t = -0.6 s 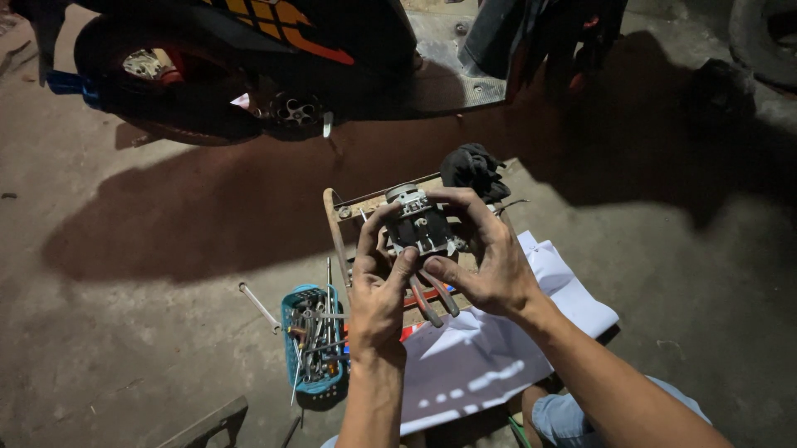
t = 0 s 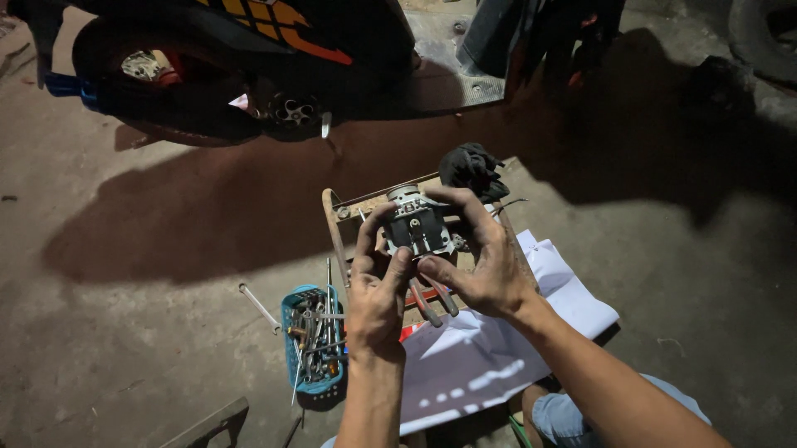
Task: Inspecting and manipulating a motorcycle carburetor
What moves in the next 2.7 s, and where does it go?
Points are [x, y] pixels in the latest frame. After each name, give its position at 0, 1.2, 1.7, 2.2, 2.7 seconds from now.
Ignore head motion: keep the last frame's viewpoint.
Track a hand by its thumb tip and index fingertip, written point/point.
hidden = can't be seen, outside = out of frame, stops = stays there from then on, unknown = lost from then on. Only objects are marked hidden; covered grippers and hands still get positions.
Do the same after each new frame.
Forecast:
metal motorcycle carburetor: [416, 225] [412, 223] [413, 224] [403, 215] [405, 220]
left hand: [403, 252]/[387, 207] [412, 252]/[385, 206] [422, 255]/[385, 205] [425, 258]/[350, 202] [434, 257]/[356, 198]
right hand: [415, 270]/[423, 197] [431, 241]/[428, 197] [433, 229]/[430, 197] [407, 256]/[432, 189] [418, 249]/[422, 218]

